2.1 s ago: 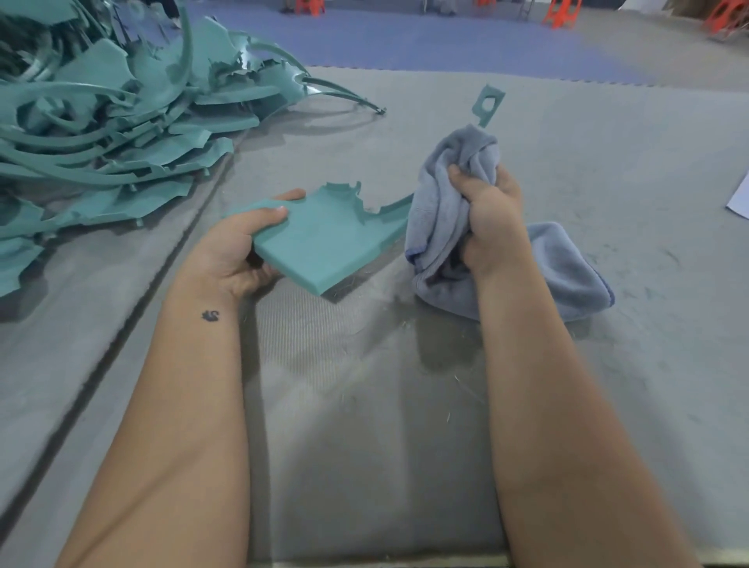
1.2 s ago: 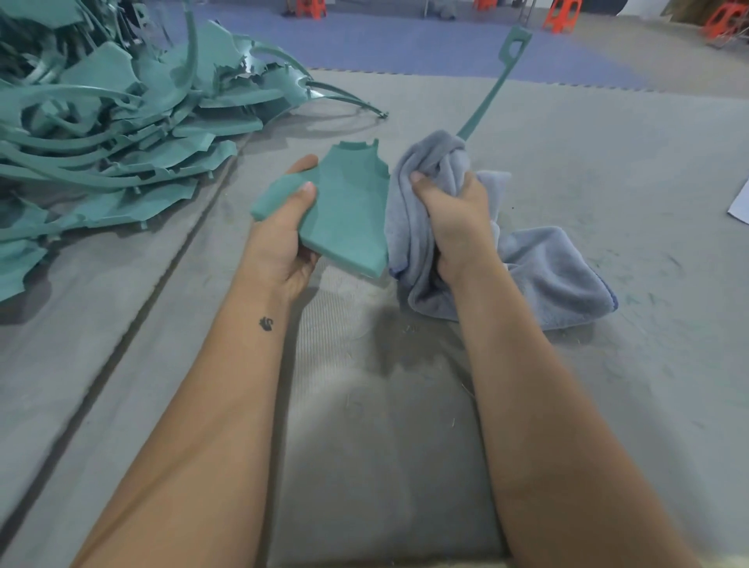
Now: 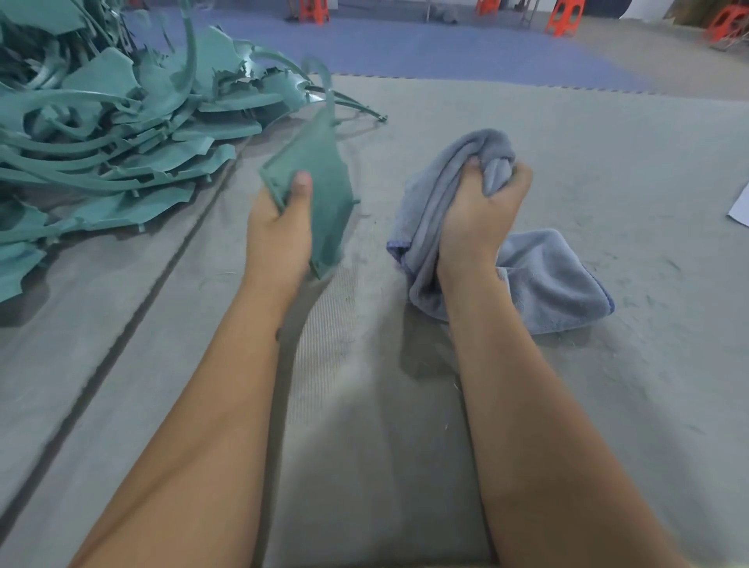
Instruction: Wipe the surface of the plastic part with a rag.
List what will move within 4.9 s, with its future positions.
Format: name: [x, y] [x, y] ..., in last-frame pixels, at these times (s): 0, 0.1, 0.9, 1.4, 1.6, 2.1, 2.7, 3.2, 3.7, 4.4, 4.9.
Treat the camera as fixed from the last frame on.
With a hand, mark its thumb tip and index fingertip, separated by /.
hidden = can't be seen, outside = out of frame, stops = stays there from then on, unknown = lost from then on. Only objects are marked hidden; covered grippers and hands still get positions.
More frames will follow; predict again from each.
blue-gray rag: [451, 223] [430, 223] [485, 269] [467, 264] [465, 265] [465, 264] [470, 265] [491, 270] [481, 267] [494, 274] [494, 274]
teal plastic part with curved arm: [318, 187] [315, 188] [337, 199] [320, 185] [321, 176] [305, 195] [290, 186] [322, 203] [309, 212] [385, 211] [393, 151]
left hand: [301, 173]/[314, 174] [284, 171]/[301, 166] [286, 148]/[349, 163] [285, 155]/[339, 175] [292, 164]/[341, 196] [290, 198]/[296, 190] [265, 183]/[281, 175] [292, 187]/[310, 181] [284, 193]/[302, 188] [378, 247]/[384, 191] [325, 183]/[342, 179]
right hand: [472, 165]/[483, 162] [445, 168]/[469, 135] [401, 164]/[389, 168] [351, 203]/[337, 198] [319, 226]/[306, 235] [339, 241]/[331, 256] [349, 234]/[335, 243] [387, 199]/[375, 187] [382, 211]/[361, 200] [403, 183]/[395, 191] [411, 177]/[412, 171]

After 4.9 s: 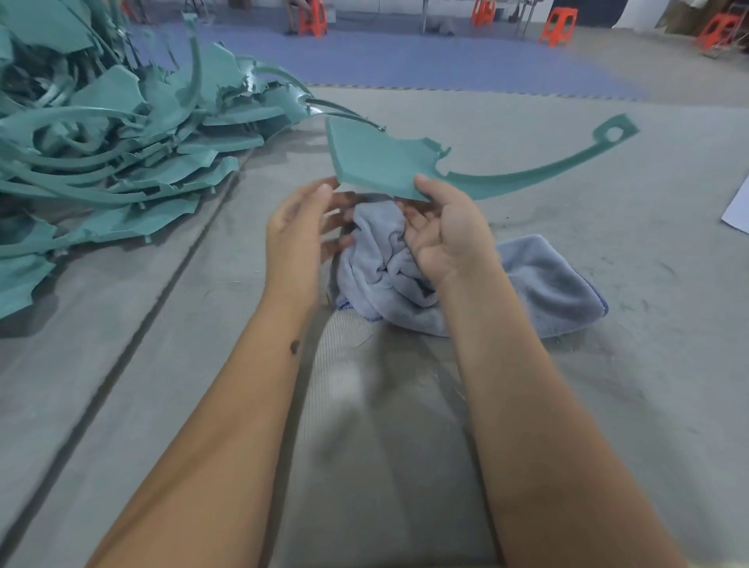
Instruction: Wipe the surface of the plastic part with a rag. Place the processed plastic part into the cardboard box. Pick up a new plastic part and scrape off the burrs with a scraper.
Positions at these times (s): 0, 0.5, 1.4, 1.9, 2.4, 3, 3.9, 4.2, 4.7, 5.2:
blue-gray rag: [497, 281] [497, 281] [497, 281] [497, 281] [497, 281] [497, 281] [515, 154] [565, 240] stops
teal plastic part with curved arm: [392, 162] [351, 178] outside outside outside outside hidden hidden hidden hidden
yellow-handled scraper knife: hidden hidden hidden hidden hidden hidden hidden hidden [457, 246] [352, 184]
left hand: [327, 193]/[343, 190] [330, 215]/[339, 203] outside outside outside [406, 229]/[427, 215] [304, 253]/[322, 246] [312, 256]/[332, 255] [316, 254]/[336, 255] [307, 257]/[327, 249]
right hand: [410, 186]/[411, 181] [390, 203]/[381, 197] outside outside outside [429, 221]/[414, 212] [539, 140]/[570, 68] [454, 208]/[439, 185] [474, 250]/[483, 262] [361, 202]/[359, 192]

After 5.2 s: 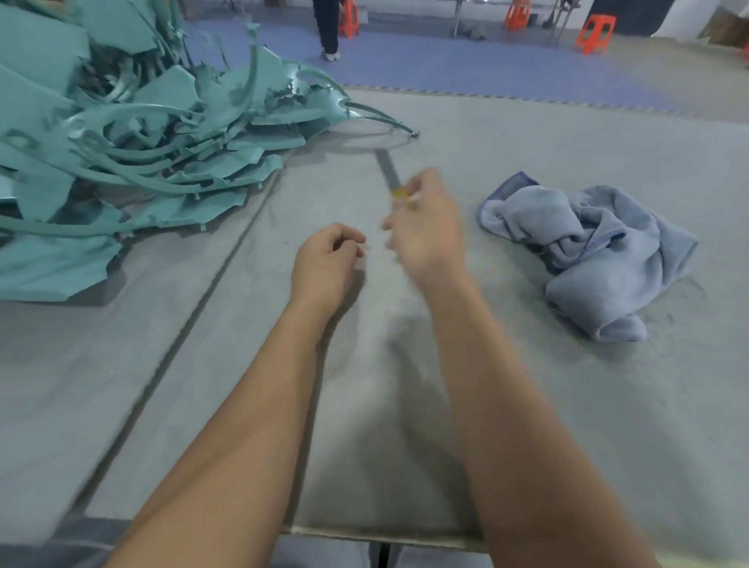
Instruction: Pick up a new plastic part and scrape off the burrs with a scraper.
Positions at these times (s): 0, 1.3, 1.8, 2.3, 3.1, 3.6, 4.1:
teal plastic part with curved arm: [190, 208] [382, 201] [394, 233] [379, 252] [400, 219] [334, 278] [323, 240]
yellow-handled scraper knife: [396, 185] [435, 207] [476, 198] [431, 213] [456, 196] [511, 201] [441, 223]
left hand: [347, 251]/[367, 245] [362, 243]/[381, 214] [359, 236]/[356, 238] [333, 226]/[326, 207] [418, 249]/[356, 168] [323, 231]/[337, 226] [268, 188]/[318, 193]
right hand: [403, 202]/[401, 194] [413, 219]/[415, 213] [462, 220]/[462, 226] [427, 231]/[429, 239] [433, 202]/[432, 205] [491, 210]/[486, 204] [432, 233]/[432, 250]

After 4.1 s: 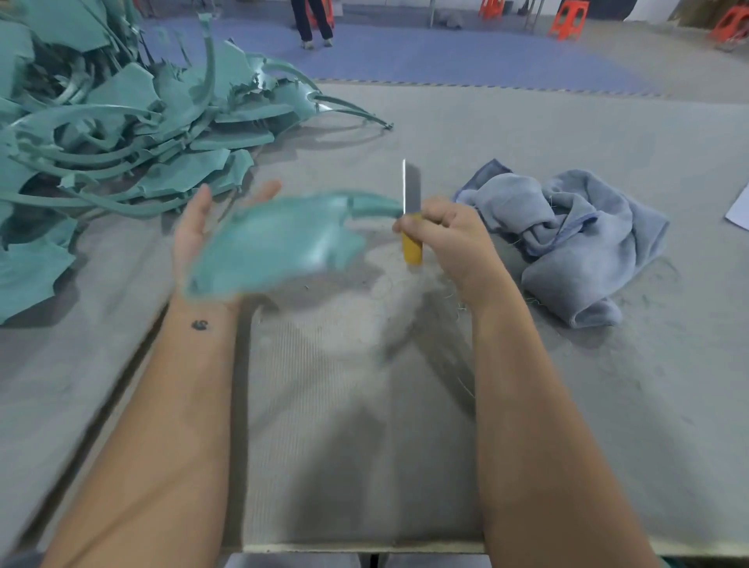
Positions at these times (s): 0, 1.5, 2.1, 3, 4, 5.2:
teal plastic part with curved arm: [287, 240] [400, 173] [398, 173] [397, 176] [393, 171] [429, 184]
yellow-handled scraper knife: [412, 217] [387, 209] [353, 236] [377, 215] [358, 224] [353, 223]
left hand: [226, 189]/[281, 191] [335, 222]/[356, 232] [300, 197]/[365, 233] [360, 225]/[357, 230] [314, 227]/[331, 229] [362, 222]/[367, 244]
right hand: [402, 227]/[404, 244] [380, 229]/[377, 236] [360, 229]/[355, 254] [384, 216]/[378, 237] [364, 222]/[356, 238] [365, 224]/[367, 246]

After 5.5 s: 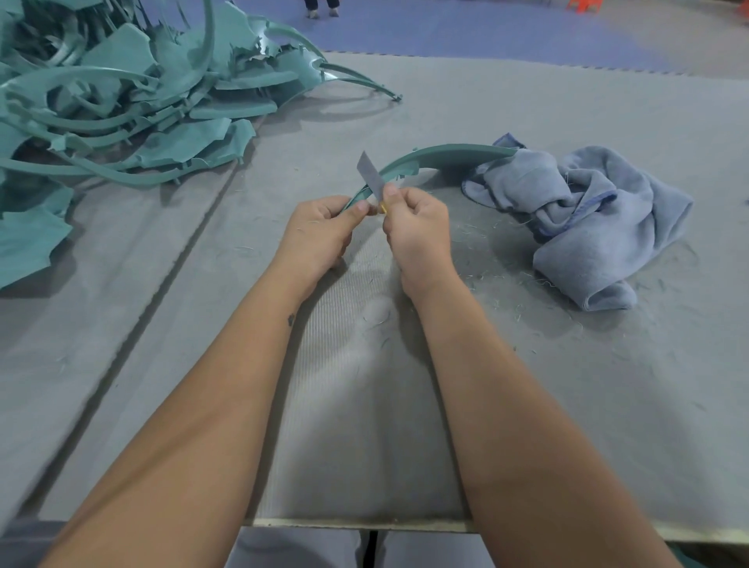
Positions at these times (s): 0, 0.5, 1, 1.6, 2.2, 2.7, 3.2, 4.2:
teal plastic part with curved arm: [442, 156] [442, 163] [433, 163] [436, 152] [443, 158] [445, 160] [440, 173] [411, 173]
yellow-handled scraper knife: [378, 191] [414, 177] [391, 184] [342, 205] [344, 206] [404, 178] [388, 188] [375, 197]
left hand: [364, 199]/[379, 208] [351, 206]/[367, 179] [340, 210]/[359, 209] [357, 214]/[358, 223] [363, 210]/[365, 220] [374, 214]/[375, 210] [332, 202]/[355, 193] [355, 195]/[362, 190]
right hand: [391, 189]/[387, 216] [419, 181]/[405, 200] [401, 183]/[392, 204] [361, 208]/[359, 232] [364, 206]/[369, 232] [414, 181]/[405, 205] [390, 190]/[387, 210] [382, 197]/[378, 216]

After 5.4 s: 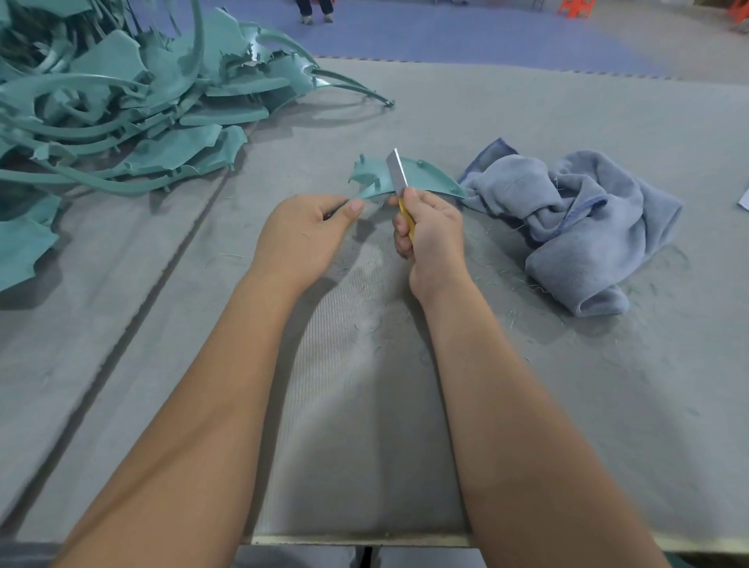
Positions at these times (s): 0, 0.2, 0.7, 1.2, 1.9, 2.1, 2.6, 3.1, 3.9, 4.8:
teal plastic part with curved arm: [412, 178] [407, 182] [407, 182] [407, 182] [408, 183] [407, 184] [396, 181] [363, 173] [377, 175] [377, 175]
yellow-handled scraper knife: [400, 187] [395, 190] [365, 198] [398, 188] [399, 189] [400, 188] [423, 185] [465, 175] [441, 189] [421, 193]
left hand: [355, 196]/[345, 233] [342, 195]/[342, 198] [345, 202]/[348, 219] [375, 193]/[366, 207] [372, 192]/[366, 213] [374, 189]/[366, 210] [343, 181]/[342, 199] [300, 176]/[298, 200] [318, 185]/[320, 196] [320, 185]/[322, 195]
right hand: [405, 192]/[388, 203] [400, 193]/[383, 206] [369, 194]/[369, 220] [403, 193]/[389, 211] [407, 193]/[389, 210] [408, 193]/[391, 209] [428, 191]/[409, 203] [469, 175]/[454, 187] [442, 194]/[431, 200] [426, 198]/[410, 203]

